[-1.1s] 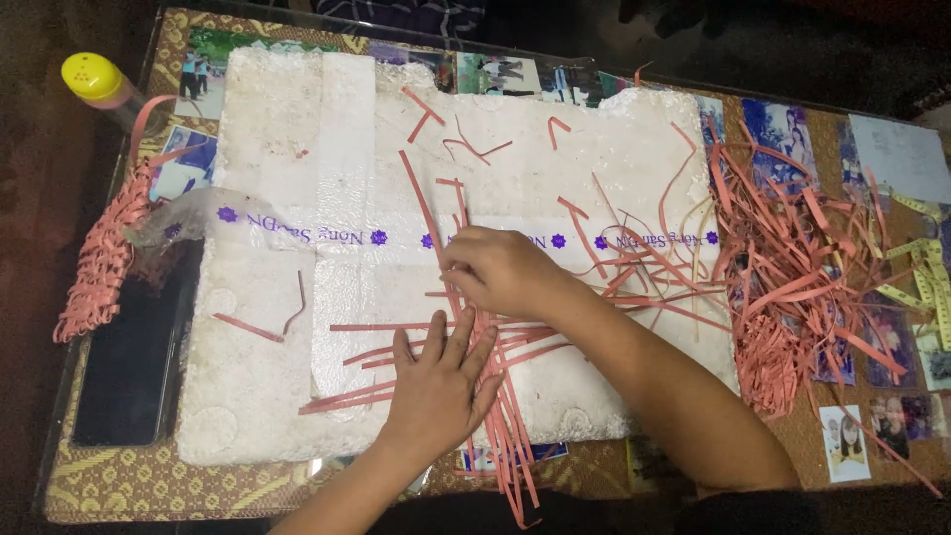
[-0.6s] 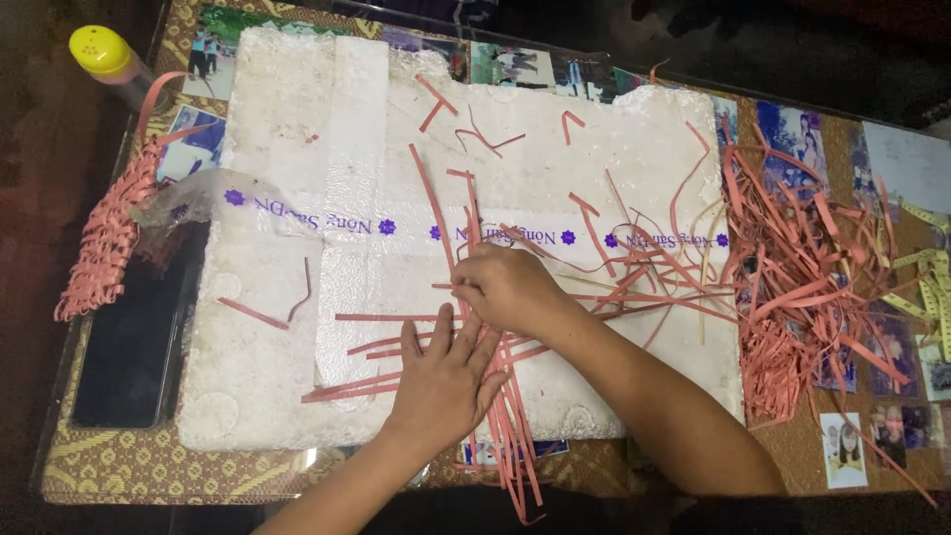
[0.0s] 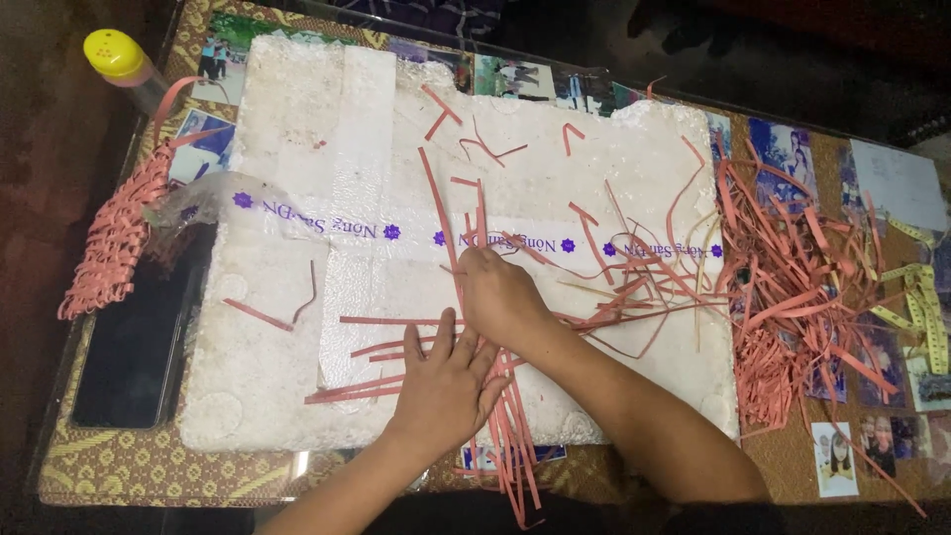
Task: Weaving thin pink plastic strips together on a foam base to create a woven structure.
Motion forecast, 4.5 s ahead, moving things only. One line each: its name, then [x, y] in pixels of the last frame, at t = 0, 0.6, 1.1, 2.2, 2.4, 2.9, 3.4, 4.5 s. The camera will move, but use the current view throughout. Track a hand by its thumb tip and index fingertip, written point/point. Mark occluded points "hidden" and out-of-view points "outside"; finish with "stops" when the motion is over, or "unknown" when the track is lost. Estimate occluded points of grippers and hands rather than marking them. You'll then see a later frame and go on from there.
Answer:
thin pink plastic strip: [538, 308] [544, 309] [539, 309] [508, 298] [510, 297] [480, 299] [477, 295] [473, 311]
right hand: [470, 278]/[467, 277] [475, 262]/[475, 275] [481, 296]/[468, 293] [504, 292]/[508, 298] [536, 296]/[539, 304] [507, 289]/[514, 307] [509, 287]/[523, 302] [523, 306]/[507, 306]

